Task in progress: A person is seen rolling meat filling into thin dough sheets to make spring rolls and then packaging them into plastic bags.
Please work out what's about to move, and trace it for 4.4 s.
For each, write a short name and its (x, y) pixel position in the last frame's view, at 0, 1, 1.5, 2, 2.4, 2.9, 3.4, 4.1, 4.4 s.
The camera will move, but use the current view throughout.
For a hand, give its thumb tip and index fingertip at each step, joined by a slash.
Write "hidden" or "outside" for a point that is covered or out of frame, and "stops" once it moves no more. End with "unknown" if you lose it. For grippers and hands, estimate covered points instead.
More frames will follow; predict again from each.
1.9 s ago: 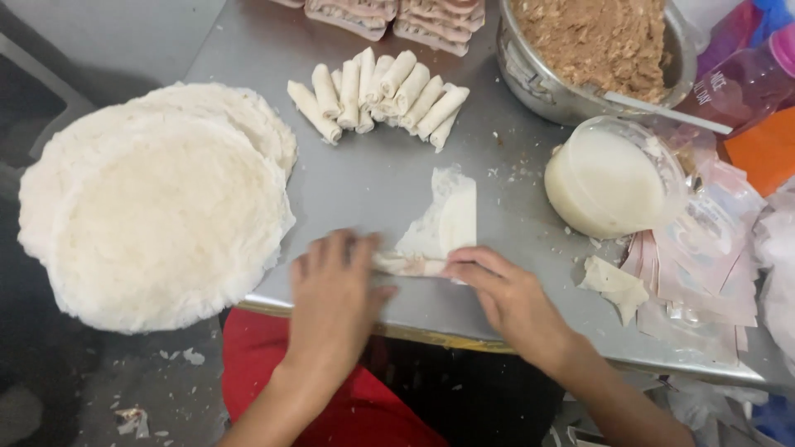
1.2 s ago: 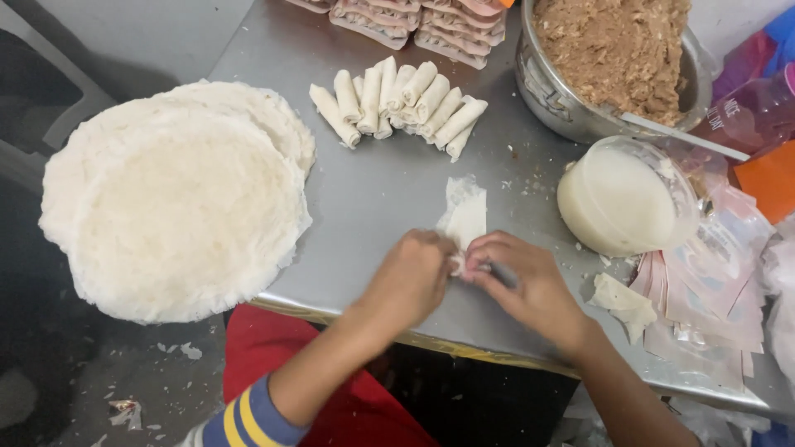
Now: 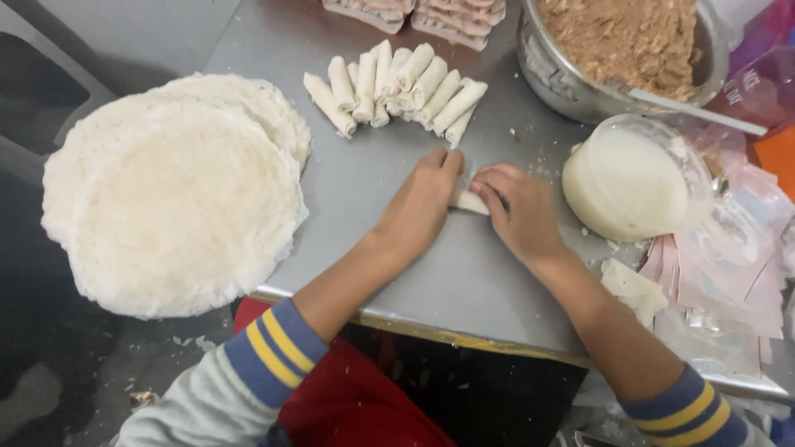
orange plastic sheet: hidden hidden outside outside (434, 238) (456, 263) (473, 285) (461, 282) (467, 289)
spring roll: (468, 201) (483, 166) (473, 158) (402, 230) (277, 203) (407, 236) (420, 238) stops
spring roll: hidden hidden hidden hidden hidden hidden (445, 218) (434, 260) (423, 256)
left hand: (446, 188)/(453, 174) (456, 162)/(463, 156) (468, 166)/(467, 141) (382, 255)/(386, 240) (258, 229)/(252, 216) (383, 245)/(392, 224) (399, 246)/(405, 226) (390, 245)/(412, 228) (413, 270)/(421, 238)
right hand: (472, 180)/(470, 189) (491, 148)/(483, 156) (514, 34)/(494, 36) outside (519, 315)/(494, 297) (424, 75)/(402, 56) (484, 212)/(487, 202) (448, 266)/(433, 241) (437, 224)/(435, 199)

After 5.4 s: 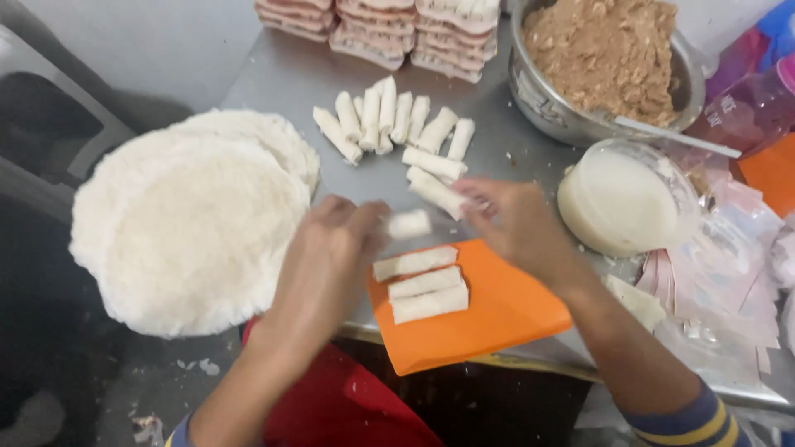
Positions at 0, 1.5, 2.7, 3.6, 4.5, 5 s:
spring roll: (416, 262) (414, 221) (337, 219) stops
spring roll: (425, 282) (420, 237) hidden (333, 237) stops
spring roll: (430, 303) (432, 254) hidden hidden hidden hidden
spring roll: (404, 225) (430, 269) hidden hidden hidden hidden
spring roll: (437, 194) (430, 290) hidden hidden hidden hidden
spring roll: (451, 194) (451, 194) (445, 235) (421, 206) stops
spring roll: (432, 197) (432, 197) (432, 197) (445, 251) (443, 234) (442, 227)
spring roll: (436, 129) (436, 129) (436, 129) (436, 129) (440, 227) (448, 259)
left hand: (373, 234)/(382, 216) (428, 268)/(423, 270) (402, 263)/(419, 230) (413, 250)/(417, 241) (413, 251)/(420, 239) (419, 247)/(428, 235)
right hand: (460, 209)/(453, 189) (454, 294)/(444, 275) (451, 244)/(444, 233) (466, 260)/(463, 250) (459, 238)/(461, 213) (462, 265)/(453, 249)

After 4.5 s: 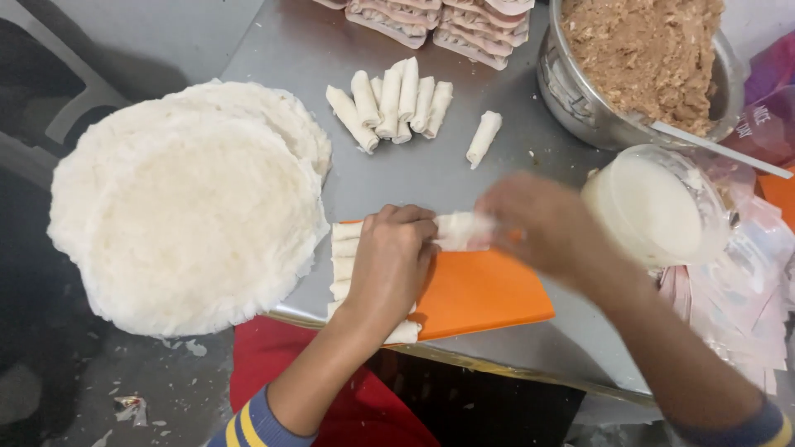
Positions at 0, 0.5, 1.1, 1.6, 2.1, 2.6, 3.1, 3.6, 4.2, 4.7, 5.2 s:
orange plastic sheet: (453, 279) (453, 279) (453, 279) (453, 279) (453, 279) (453, 279) (453, 279) (453, 279) (453, 279) (453, 279) (564, 284)
spring roll: (350, 231) (350, 231) (350, 231) (350, 231) (350, 231) (350, 231) (350, 231) (350, 231) (350, 231) (350, 231) (449, 226)
spring roll: (344, 248) (344, 248) (344, 248) (344, 248) (344, 248) (344, 248) (344, 248) (344, 248) (344, 248) (344, 248) (441, 240)
spring roll: (400, 332) (400, 332) (400, 332) (400, 332) (400, 332) hidden hidden hidden hidden hidden (426, 322)
spring roll: (463, 214) (463, 214) (463, 214) (463, 214) (463, 214) (463, 214) (463, 214) (463, 214) (463, 214) (463, 214) (510, 222)
spring roll: (472, 239) (471, 228) (471, 228) (471, 228) (471, 228) (471, 228) (471, 228) (471, 228) (471, 228) (471, 228) (510, 238)
spring roll: (462, 228) (473, 265) (465, 258) (473, 242) (473, 242) (473, 242) (473, 242) (473, 242) (473, 242) (473, 242) (495, 251)
spring roll: (483, 138) (483, 138) (483, 138) (482, 148) (475, 263) (479, 260) (479, 260) (479, 260) (479, 260) (479, 260) (490, 268)
spring roll: (365, 98) (365, 98) (365, 98) (365, 98) (365, 98) (365, 98) (489, 266) (478, 280) (478, 280) (478, 280) (483, 284)
spring roll: (352, 118) (352, 118) (352, 118) (352, 118) (352, 118) (352, 118) (352, 118) (352, 118) (427, 182) (488, 303) (494, 311)
left hand: (429, 251)/(437, 239) (435, 247)/(446, 235) (441, 277)/(447, 254) (435, 264)/(439, 249) (443, 256)/(447, 238) (453, 271)/(448, 241) (443, 270)/(449, 241) (464, 292)/(448, 243) (458, 291)/(445, 230) (485, 256)/(481, 217) (384, 212)/(376, 171)
right hand: (479, 240)/(483, 214) (483, 271)/(474, 253) (464, 266)/(457, 244) (493, 150)/(485, 134) (473, 269)/(476, 258) (349, 120)/(383, 117) (508, 262)/(502, 239) (491, 263)/(490, 238) (437, 190)/(435, 171) (513, 273)/(501, 254) (568, 222)/(509, 188)

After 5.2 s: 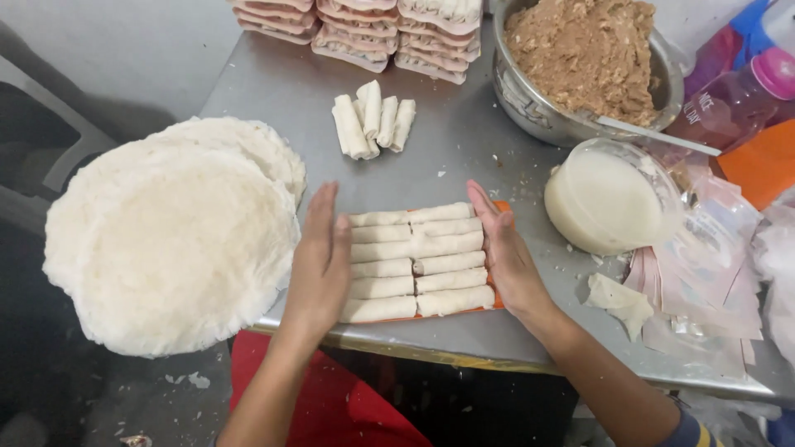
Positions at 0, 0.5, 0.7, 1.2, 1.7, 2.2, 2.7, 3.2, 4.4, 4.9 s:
orange plastic sheet: (487, 261) (483, 260) (492, 254) (492, 254) (492, 254) (492, 254) (492, 254) (492, 254) (494, 349) (500, 329)
printed plastic bag: hidden hidden hidden (694, 258) (723, 245) (477, 322) (426, 344) (362, 292) (366, 209) (351, 225)
spring roll: (379, 219) (387, 223) (339, 231) (339, 231) (339, 231) (339, 231) (339, 231) (339, 231) hidden hidden
spring roll: (379, 233) (391, 239) (337, 246) (337, 246) (337, 246) (337, 246) (337, 246) (337, 246) hidden hidden
spring roll: (378, 309) (417, 310) hidden hidden hidden hidden hidden hidden hidden hidden
spring roll: (446, 227) (440, 235) (430, 237) (430, 237) (430, 237) (430, 237) (430, 237) (430, 237) hidden hidden
spring roll: (451, 281) (462, 285) (472, 281) (472, 281) (472, 281) hidden hidden hidden hidden hidden
spring roll: (455, 300) (467, 304) (472, 302) (472, 302) (472, 302) hidden hidden hidden hidden hidden
left hand: (342, 218)/(336, 184) (423, 254)/(384, 211) (458, 266)/(416, 204) (466, 275)/(432, 214) (455, 277)/(429, 209) (455, 377)/(457, 325) (372, 331)/(381, 365) (396, 308)/(371, 310) (378, 294)/(403, 253) (430, 293)/(454, 246)
right hand: (511, 211)/(465, 189) (491, 246)/(493, 201) (639, 229)/(641, 195) (703, 264)/(702, 254) (728, 309)/(754, 259) (537, 306)/(522, 272) (460, 305)/(445, 268) (452, 260)/(449, 261) (480, 362)/(471, 246) (469, 316)/(490, 204)

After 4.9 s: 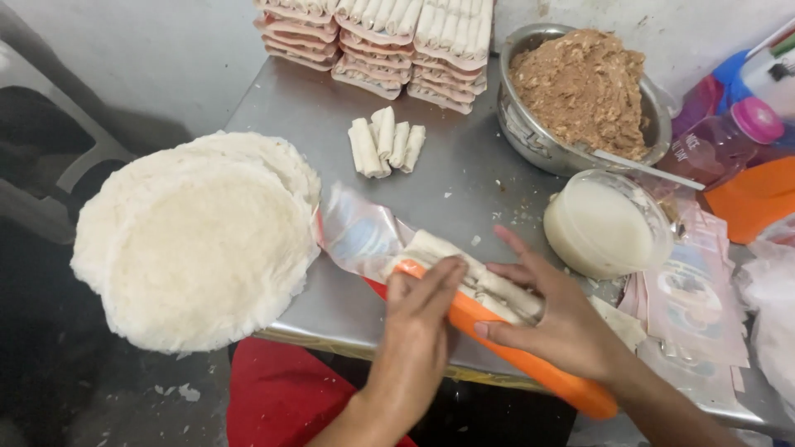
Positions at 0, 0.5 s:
orange plastic sheet: (503, 341) (470, 320)
printed plastic bag: (366, 238) (349, 238)
left hand: (437, 305)/(462, 261) (428, 322)/(454, 280)
right hand: (473, 329)/(495, 225) (459, 337)/(499, 233)

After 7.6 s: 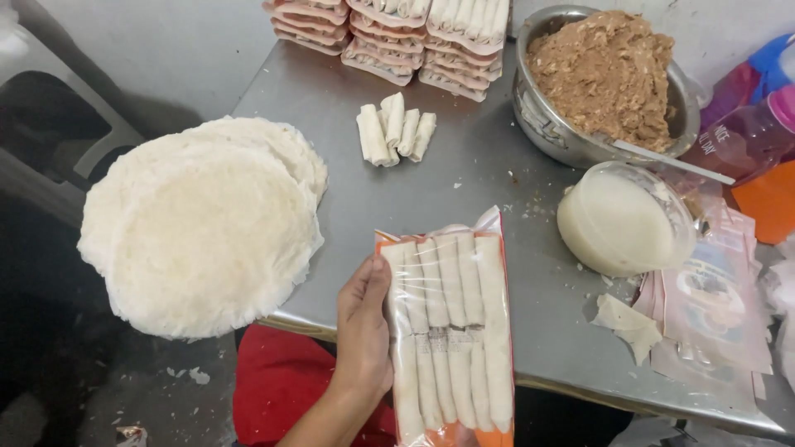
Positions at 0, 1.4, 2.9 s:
orange plastic sheet: (453, 428) (464, 425) (478, 153)
printed plastic bag: (445, 333) (443, 313) (431, 262)
left hand: (383, 257)/(417, 250) (418, 382)/(430, 365) (461, 231)/(460, 212)

